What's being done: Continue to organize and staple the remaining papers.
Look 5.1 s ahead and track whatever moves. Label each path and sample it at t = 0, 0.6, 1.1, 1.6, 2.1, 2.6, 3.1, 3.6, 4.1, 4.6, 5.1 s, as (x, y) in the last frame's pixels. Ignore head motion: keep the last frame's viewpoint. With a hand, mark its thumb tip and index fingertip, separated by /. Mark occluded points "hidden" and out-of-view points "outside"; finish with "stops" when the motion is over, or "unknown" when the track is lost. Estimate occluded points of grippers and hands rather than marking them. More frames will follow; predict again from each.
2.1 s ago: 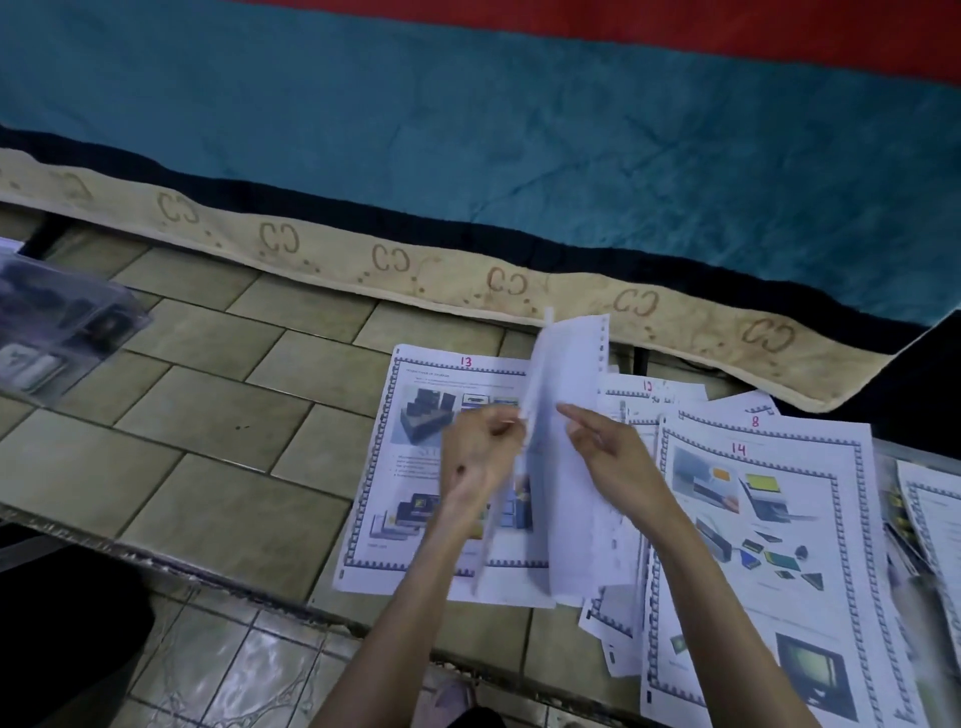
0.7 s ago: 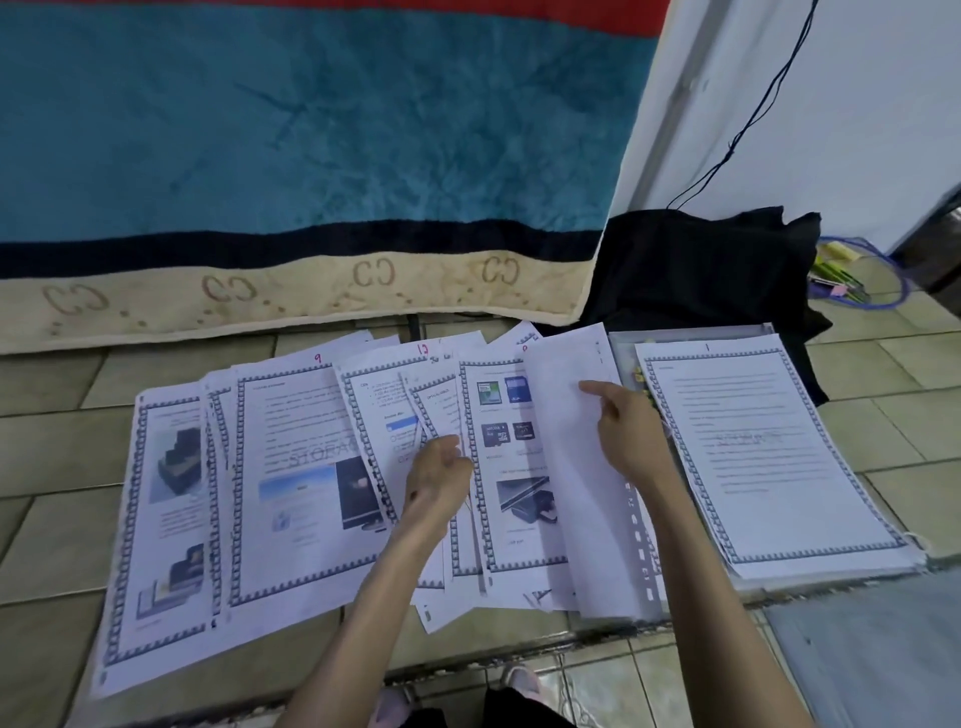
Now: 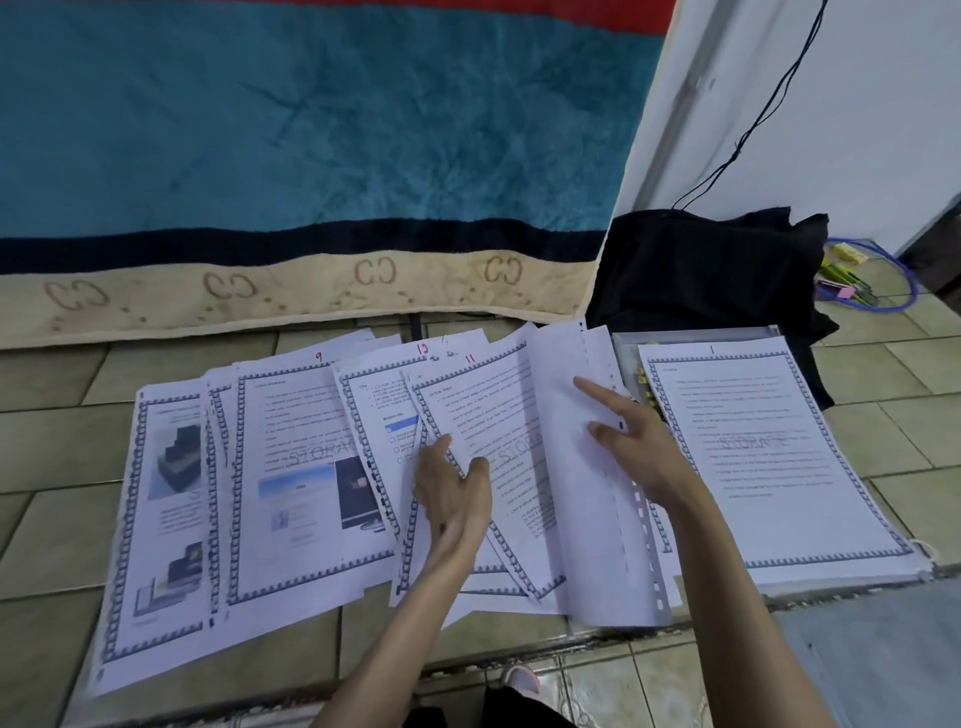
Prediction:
printed page numbered 6: hidden hidden (511, 485) (521, 467) (325, 417) (271, 376) (554, 464) stops
memory card picture page numbered 8: (593, 480) (584, 483) hidden hidden hidden (573, 391) hidden hidden hidden hidden hidden
printed page numbered 11: (495, 458) (494, 454) (578, 467) (608, 471) (550, 447) hidden hidden hidden hidden hidden hidden
printed page numbered 12: (383, 420) (383, 420) (383, 420) (383, 420) (378, 413) (373, 406) (369, 400) (409, 418) (415, 420) (408, 420) (391, 413)
gadget picture page numbered 14: hidden hidden hidden hidden hidden (528, 511) (560, 623) stops
left hand: (473, 457)/(443, 433) (443, 412)/(437, 414) (523, 388)/(516, 380) (479, 434)/(472, 447) (241, 367)/(239, 393) (168, 359)/(186, 352) (426, 460)/(434, 442) (335, 394)/(379, 402) (275, 482)/(214, 472) (258, 464)/(232, 469) (270, 419)/(275, 425)
right hand: (591, 421)/(573, 374) (582, 425)/(555, 401) (577, 434)/(567, 391) (631, 432)/(631, 362) (555, 428)/(553, 354) (461, 393)/(453, 409) (626, 459)/(612, 416) (364, 465)/(399, 376) (397, 455)/(390, 422) (390, 457)/(393, 427) (364, 415)/(393, 479)

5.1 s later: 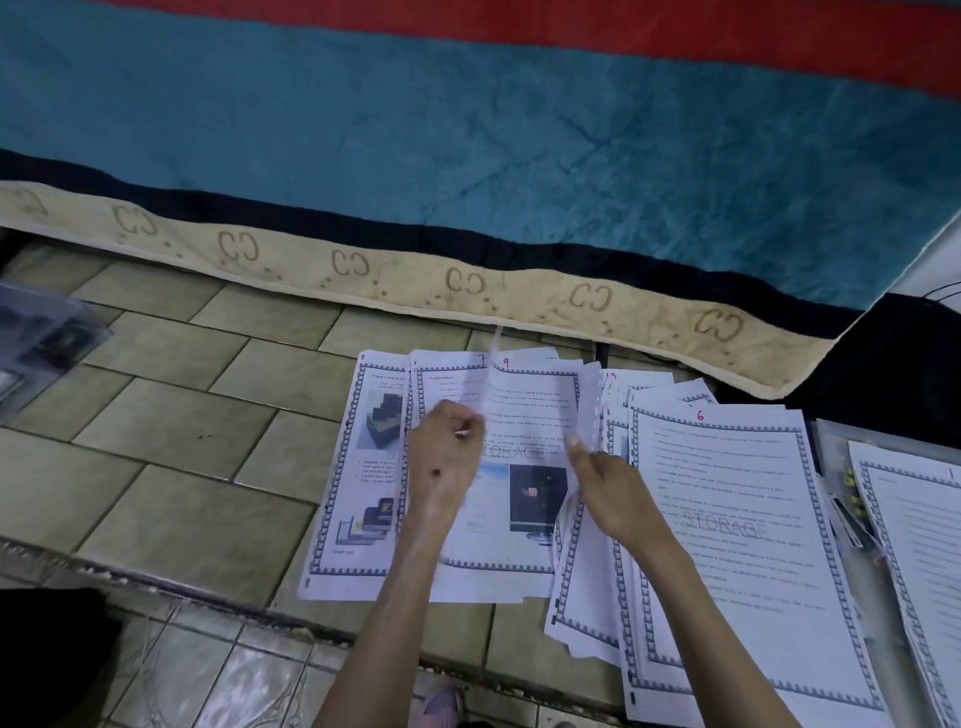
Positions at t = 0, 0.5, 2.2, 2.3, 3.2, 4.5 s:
printed page numbered 6: (736, 540) (736, 540) (725, 539) (724, 539) (587, 509) (734, 591)
printed page numbered 7: hidden (472, 464) hidden (510, 385) (502, 463) (605, 516)
monitor picture page numbered 9: (508, 468) (556, 468) hidden hidden (516, 458) (516, 458)
left hand: (476, 407)/(473, 413) (443, 449)/(414, 434) unknown
right hand: (570, 431)/(574, 499) (567, 450)/(590, 490) (778, 516)/(834, 506) (793, 511)/(824, 504) (660, 473)/(675, 476) (788, 534)/(788, 513)

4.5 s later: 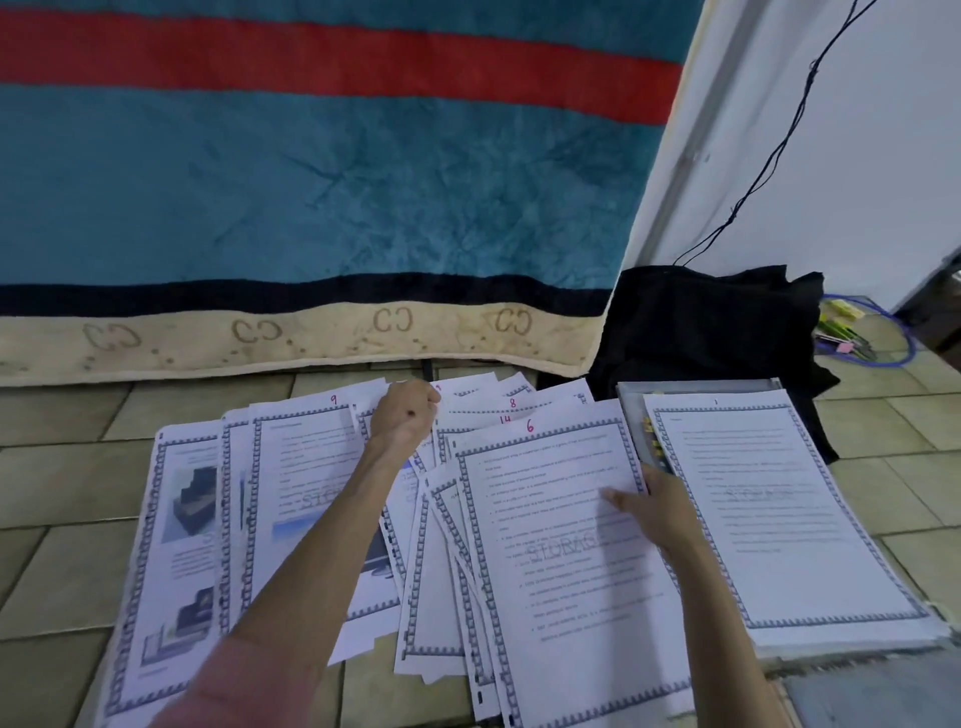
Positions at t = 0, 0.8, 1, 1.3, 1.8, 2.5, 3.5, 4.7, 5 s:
printed page numbered 6: (568, 558) (566, 551) (566, 553) (562, 550) (553, 545) (541, 526) (578, 499) (398, 519) (499, 502)
printed page numbered 7: (455, 525) (458, 526) (456, 517) (450, 494) (452, 493) hidden hidden hidden hidden
memory card picture page numbered 8: (518, 399) (525, 397) (499, 384) (477, 384) (410, 381) (352, 398) (360, 510) (309, 509) hidden
gadget picture page numbered 14: hidden (508, 421) (458, 436) (438, 456) (419, 494) (429, 505) stops
left hand: (419, 400)/(442, 399) (461, 396)/(458, 406) (438, 391)/(431, 391) (430, 405)/(422, 406) (377, 408)/(392, 411) (337, 454)/(336, 452) (299, 442)/(297, 450) (342, 476)/(332, 447) (377, 433)/(392, 426)
right hand: (603, 492)/(603, 472) (603, 492)/(606, 474) (603, 490)/(606, 474) (600, 489)/(607, 473) (601, 487)/(612, 479) (603, 478)/(610, 475) (630, 463)/(629, 459) (467, 476)/(475, 450) (536, 472)/(543, 441)

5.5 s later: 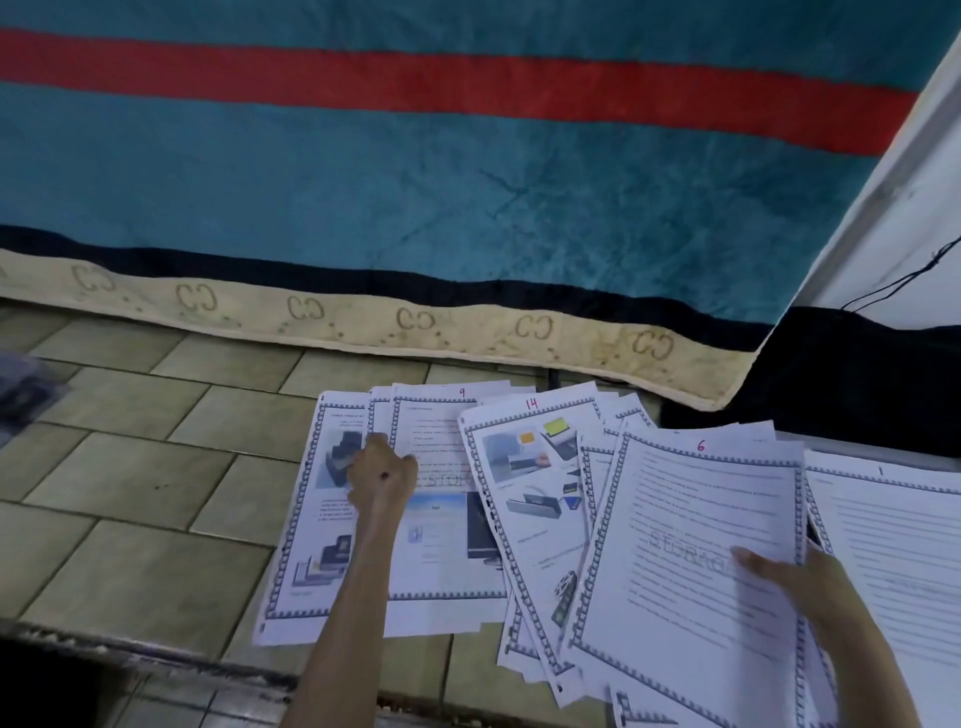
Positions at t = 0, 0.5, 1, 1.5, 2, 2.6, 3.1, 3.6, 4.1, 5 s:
printed page numbered 6: (691, 563) (693, 564) (741, 539) (600, 504) (623, 523) (636, 518) (752, 541) (744, 548) (777, 541) (743, 530)
monitor picture page numbered 9: (443, 503) (372, 438) (453, 463) (506, 392) hidden hidden hidden hidden hidden hidden
gadget picture page numbered 14: (538, 510) (538, 510) (538, 510) hidden hidden hidden (501, 530) (495, 530) (479, 518) (515, 513)
blue picture page numbered 15: hidden (457, 523) (457, 523) (457, 523) (447, 482) (442, 480) (427, 388) hidden hidden hidden
left hand: (405, 455)/(380, 442) (310, 354)/(307, 341) (394, 411)/(397, 403) (506, 430)/(523, 433) (406, 433)/(397, 451) (443, 447)/(420, 430) (439, 439)/(418, 458) (420, 442)/(345, 414) (416, 439)/(404, 458) (468, 439)/(471, 434)
right hand: (728, 556)/(750, 546) (732, 554)/(751, 544) (779, 514)/(772, 516) (638, 505)/(628, 496) (653, 523)/(670, 499) (677, 512)/(680, 507) (790, 544)/(787, 536) (787, 558)/(788, 553) (829, 563)/(805, 549) (795, 540)/(772, 514)

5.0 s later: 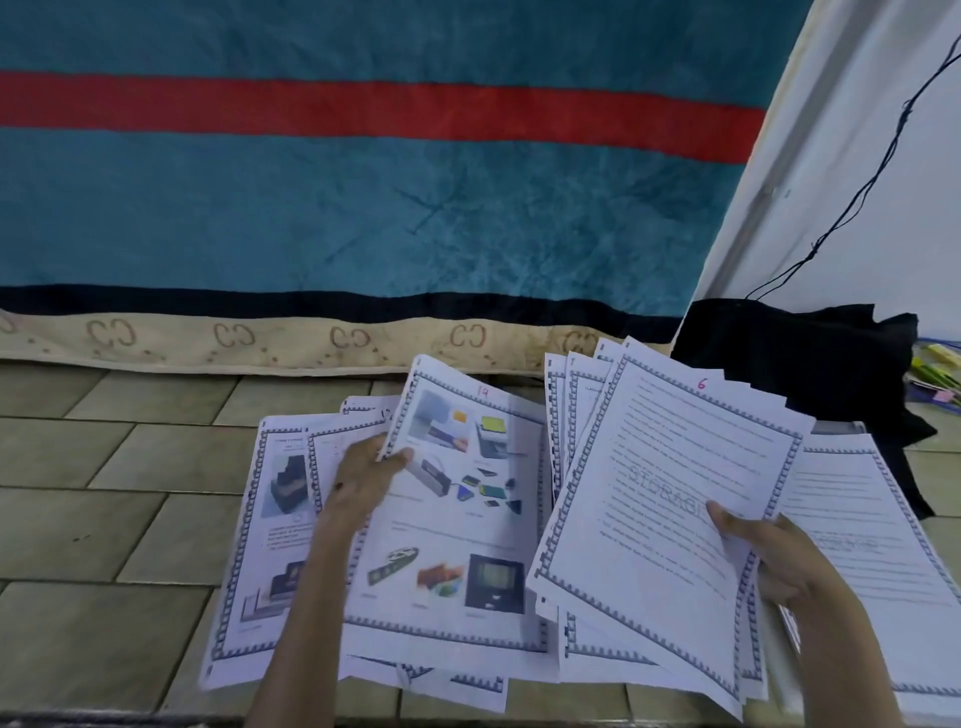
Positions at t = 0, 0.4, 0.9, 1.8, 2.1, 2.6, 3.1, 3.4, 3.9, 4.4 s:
printed page numbered 6: (671, 507) (637, 511) (617, 534) (616, 535) (615, 533) (617, 525) (622, 472) (456, 522) (407, 462) (460, 437)
mostly blank page numbered 10: hidden (336, 586) (336, 586) (356, 544) (309, 464) (236, 398) (389, 514) (335, 524) (390, 279) hidden
printed page numbered 11: (526, 455) (526, 455) (440, 519) (387, 645) stops
gadget picture page numbered 14: (458, 518) hidden hidden hidden hidden hidden (591, 581) stops
left hand: (410, 450)/(413, 446) (511, 477)/(500, 470) (382, 451)/(374, 452) (358, 480)/(367, 485) (245, 417)/(241, 416) (127, 345)/(143, 330) (325, 474)/(335, 466) (331, 445)/(326, 463) (345, 429)/(336, 395) (386, 407)/(352, 369)
right hand: (711, 510)/(697, 490) (662, 516)/(656, 503) (652, 521)/(649, 508) (657, 532)/(653, 515) (657, 532)/(652, 519) (652, 527)/(654, 514) (632, 480)/(619, 462) (491, 513)/(500, 475) (465, 431)/(472, 395) (518, 427)/(536, 375)

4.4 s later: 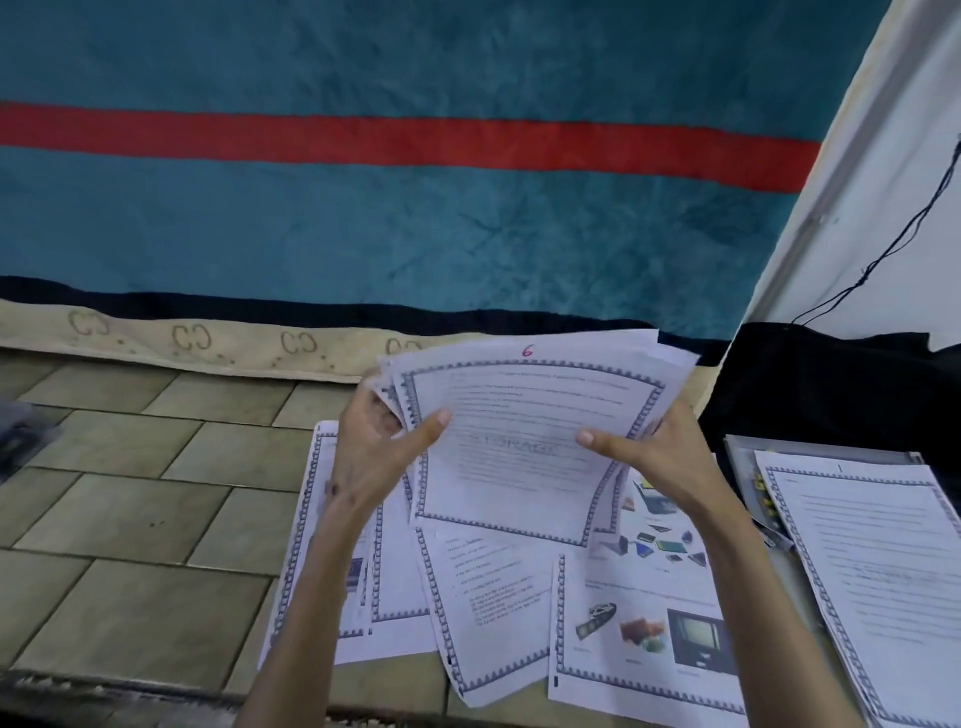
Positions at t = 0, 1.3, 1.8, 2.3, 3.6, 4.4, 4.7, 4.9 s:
printed page numbered 6: (518, 443) (520, 423) (516, 424) (522, 432) (542, 514) (556, 533) stops
small purple stapler: (757, 529) (757, 529) (757, 529) (757, 529) (757, 529) (758, 514) (759, 509) (783, 448)
left hand: (450, 412)/(420, 375) (479, 444)/(460, 417) (479, 456)/(455, 443) (486, 478)/(457, 461) (508, 443)/(504, 430) (533, 454)/(534, 449) (532, 459)/(532, 459) (531, 461)/(534, 458)
right hand: (574, 436)/(592, 387) (549, 467)/(573, 434) (549, 468)/(566, 442) (544, 477)/(564, 456) (589, 432)/(593, 412) (735, 531)/(740, 518) (755, 517)/(762, 521) (773, 440)/(767, 447)

